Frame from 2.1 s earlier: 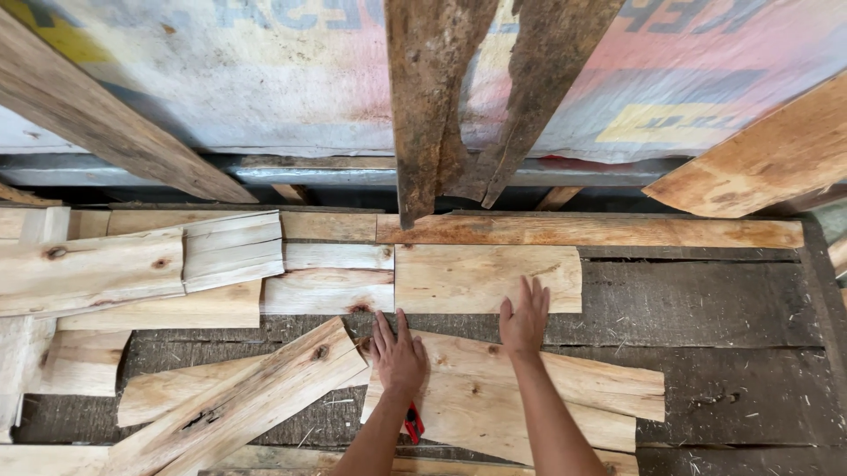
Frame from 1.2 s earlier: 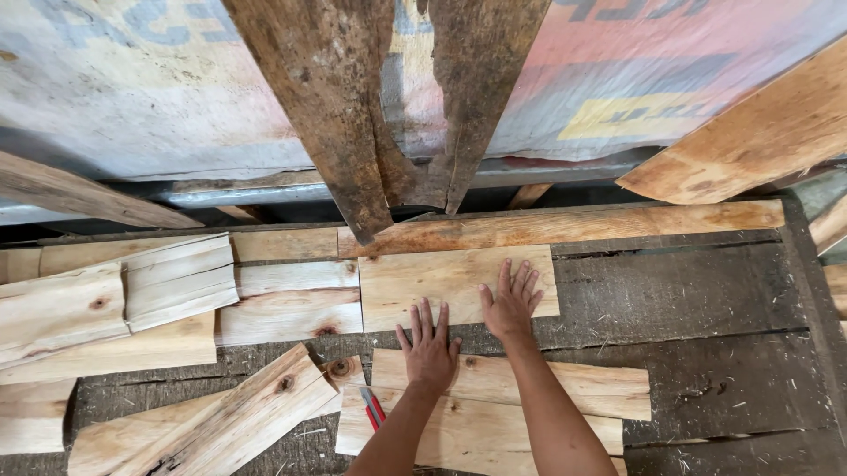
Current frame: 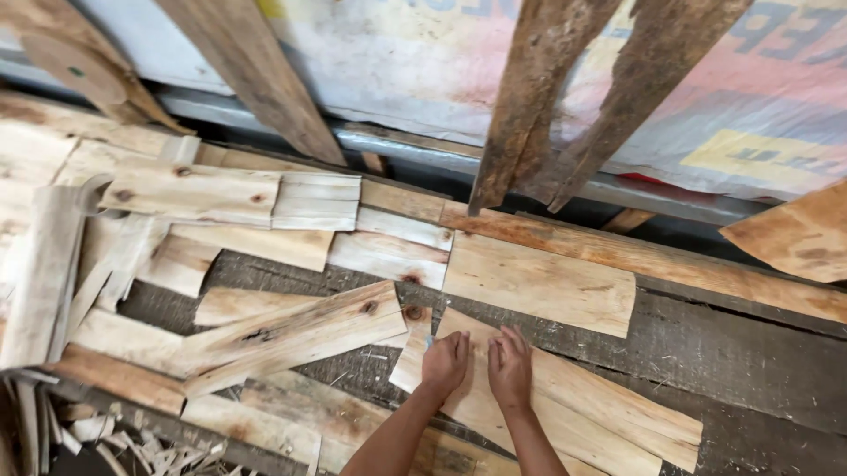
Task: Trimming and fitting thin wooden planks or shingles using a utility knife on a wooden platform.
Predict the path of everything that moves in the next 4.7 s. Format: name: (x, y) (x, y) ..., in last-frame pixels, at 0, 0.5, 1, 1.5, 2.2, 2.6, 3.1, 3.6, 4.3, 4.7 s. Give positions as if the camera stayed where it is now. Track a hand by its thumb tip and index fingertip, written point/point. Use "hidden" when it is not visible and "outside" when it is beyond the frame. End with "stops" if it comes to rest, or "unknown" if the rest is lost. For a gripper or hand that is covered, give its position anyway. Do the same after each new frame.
whitish split veneer sheet: (307, 201) (307, 201) (307, 201) (307, 201) (301, 219) (286, 234) (292, 249) (280, 276) (328, 290) (306, 298)
pale veneer sheet with dark knots: (192, 192) (192, 192) (192, 192) (192, 192) (192, 192) (201, 210) (216, 215) (173, 267) (189, 280) (189, 280)
left hand: (467, 333)/(464, 347) (406, 329)/(409, 338) (312, 290)/(316, 289) (276, 261)/(275, 259) (268, 260)/(275, 265) (273, 262)/(283, 267) (302, 283)/(312, 285) (253, 293)/(299, 290) (305, 298)/(300, 312) (323, 314)/(315, 300)
right hand: (493, 341)/(497, 334) (441, 334)/(442, 328) (370, 267)/(383, 253) (346, 243)/(365, 242) (351, 232)/(356, 226) (338, 259)/(341, 263) (345, 286)/(348, 276) (385, 328)/(384, 291) (441, 313)/(437, 316) (395, 296)/(402, 287)

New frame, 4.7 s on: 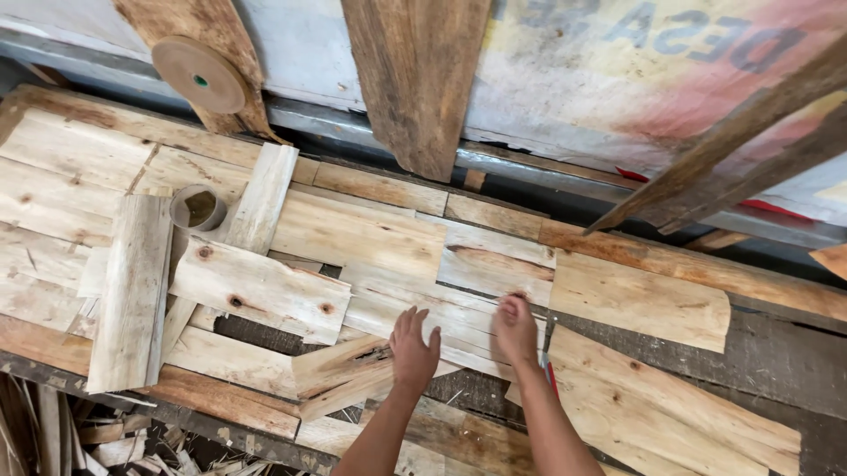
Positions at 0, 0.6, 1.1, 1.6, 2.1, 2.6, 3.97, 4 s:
smooth yellowish veneer sheet: (357, 237) (352, 230) (412, 234) (522, 324) (595, 363) (609, 367) (823, 382) (827, 380)
left hand: (436, 328)/(424, 313) (433, 341)/(424, 312) (437, 328)/(426, 311) (476, 334)/(474, 345) (536, 366)/(534, 379) (551, 366)/(555, 375) (700, 381)/(704, 374) (705, 379)/(709, 372)
right hand: (498, 310)/(502, 300) (429, 266)/(433, 268) (503, 260)/(501, 260) (610, 347)/(602, 348) (676, 389)/(667, 385) (683, 413)/(670, 409) (778, 402)/(778, 400) (782, 401)/(783, 398)

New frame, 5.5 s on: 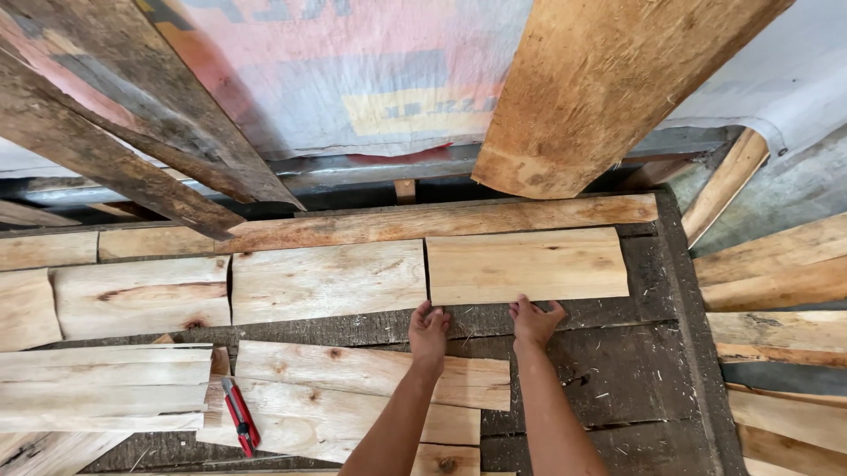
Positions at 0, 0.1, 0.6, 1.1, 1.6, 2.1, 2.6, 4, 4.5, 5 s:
red utility knife: (240, 415) (240, 415) (240, 415) (240, 415) (240, 415) (240, 415) (240, 415) (243, 460) (252, 464) (259, 460)
left hand: (439, 311)/(431, 302) (439, 311)/(431, 303) (438, 310)/(429, 303) (424, 319)/(420, 310) (378, 371)/(379, 364) (321, 416)/(322, 408) (224, 435)/(229, 428) outside outside outside
right hand: (522, 295)/(547, 299) (521, 296)/(548, 300) (520, 296)/(547, 298) (520, 304)/(546, 304) (429, 366)/(433, 350) (365, 424)/(368, 391) (246, 430)/(251, 400) (239, 472)/(244, 457) outside/(252, 462) outside/(265, 463)

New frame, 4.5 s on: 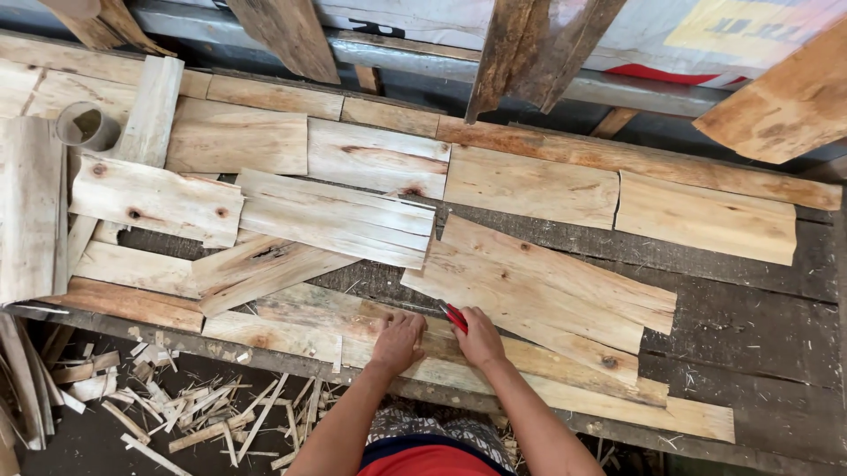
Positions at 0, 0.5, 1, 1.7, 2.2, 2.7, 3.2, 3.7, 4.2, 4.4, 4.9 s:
red utility knife: (457, 319) (457, 319) (456, 320) (446, 323) (447, 324) (450, 321) (455, 321) (474, 310) (498, 313) (502, 321) (553, 324)
long narrow tan veneer strip: (523, 354) (523, 354) (523, 354) (523, 354) (515, 349) (519, 349) (532, 361) (532, 318) stops
dark-stained narrow veneer strip: (360, 325) (360, 325) (360, 325) (365, 336) (372, 339) (369, 345) (372, 344) (375, 344) (361, 342) (364, 334) (416, 307)
left hand: (422, 355)/(422, 327) (425, 355)/(421, 330) (436, 346)/(425, 337) (432, 350)/(421, 339) (432, 353)/(421, 342) (435, 355)/(422, 347) (437, 359)/(424, 349) (446, 351)/(432, 346) (439, 320)/(425, 321) (441, 318)/(427, 317) (454, 330)/(455, 293)
right hand: (452, 326)/(458, 317) (453, 333)/(463, 323) (454, 330)/(461, 323) (448, 345)/(454, 316) (450, 350)/(453, 319) (452, 347)/(456, 317) (454, 348)/(457, 316) (472, 329)/(479, 288) (478, 311)/(492, 329) (484, 323)/(487, 324) (538, 317)/(535, 319)

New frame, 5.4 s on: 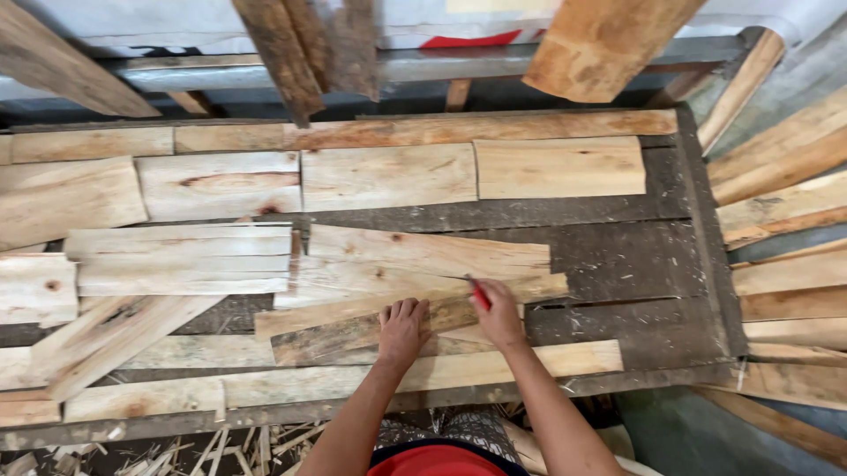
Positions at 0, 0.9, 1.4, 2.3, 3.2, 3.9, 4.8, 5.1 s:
red utility knife: (480, 296) (525, 332) (491, 350) (566, 351) (625, 352) (626, 352) (643, 346) (653, 357)
dark-stained narrow veneer strip: (380, 328) (482, 338) (492, 355) (576, 355) (634, 357) (636, 357) (630, 355) (629, 355)
left hand: (428, 335)/(425, 300) (449, 360)/(443, 322) (463, 372)/(460, 333) (522, 376)/(520, 338) (579, 376)/(577, 341) (576, 373)/(582, 340) (571, 376)/(594, 349) (582, 383)/(608, 353)
right hand: (473, 297)/(478, 282) (522, 355)/(523, 319) (486, 375)/(490, 334) (558, 370)/(570, 338) (619, 358)/(627, 341) (620, 360)/(629, 343) (636, 354)/(646, 339) (648, 365)/(652, 347)

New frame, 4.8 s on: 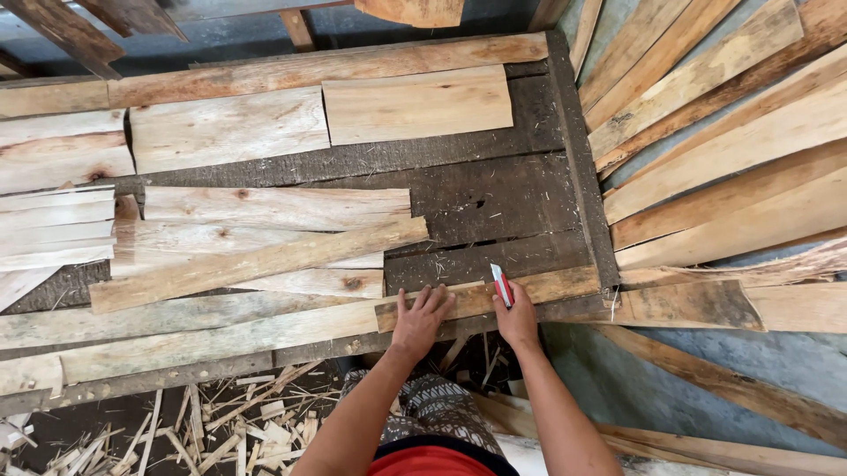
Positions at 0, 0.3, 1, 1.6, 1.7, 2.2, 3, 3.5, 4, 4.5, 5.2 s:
red utility knife: (503, 287) (504, 296) (492, 301) (490, 300) (489, 299) (476, 281) (360, 202) (361, 197) (356, 197) stops
dark-stained narrow veneer strip: (487, 297) (485, 297) (484, 297) (485, 297) (483, 296) (469, 277) (354, 198) stops
left hand: (430, 324)/(452, 294) (439, 330)/(465, 297) (442, 325)/(463, 295) (441, 325)/(463, 295) (441, 326)/(461, 297) (432, 277)/(436, 268) (319, 191)/(324, 189) (340, 217)/(349, 196) stops
right hand: (495, 295)/(507, 280) (498, 305)/(504, 287) (497, 316)/(498, 290) (492, 321)/(495, 291) (494, 320)/(495, 292) (479, 303)/(482, 274) (361, 218)/(366, 189) (360, 215)/(367, 183) (359, 215)/(363, 184) stops

